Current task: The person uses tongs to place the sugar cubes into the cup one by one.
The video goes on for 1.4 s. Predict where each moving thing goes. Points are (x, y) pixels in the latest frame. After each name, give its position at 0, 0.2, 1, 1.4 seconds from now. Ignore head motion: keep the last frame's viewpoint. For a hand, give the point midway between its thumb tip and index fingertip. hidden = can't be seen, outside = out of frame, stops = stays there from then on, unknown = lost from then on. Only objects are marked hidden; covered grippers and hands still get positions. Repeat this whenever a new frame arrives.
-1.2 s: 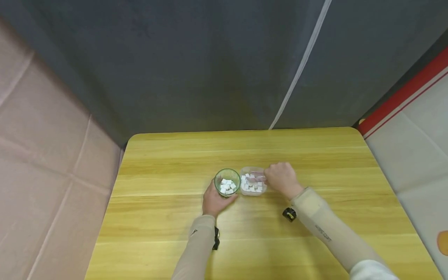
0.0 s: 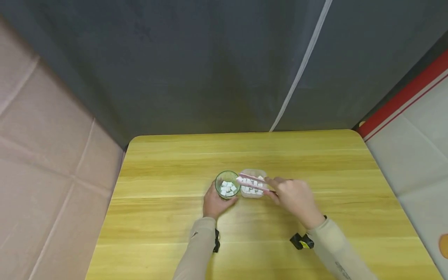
pink tongs: (258, 184) (250, 187) (258, 181) (270, 188)
white sugar cube: (239, 179) (230, 184) hidden hidden
right hand: (265, 187) (255, 191) (263, 185) (277, 191)

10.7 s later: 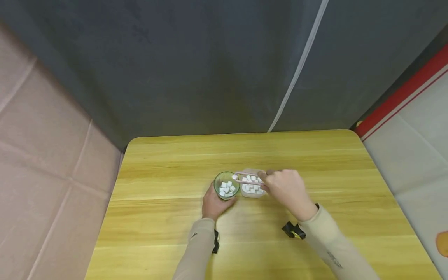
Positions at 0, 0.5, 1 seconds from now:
pink tongs: (252, 178) (245, 182) (263, 182)
right hand: (262, 181) (254, 184) (272, 186)

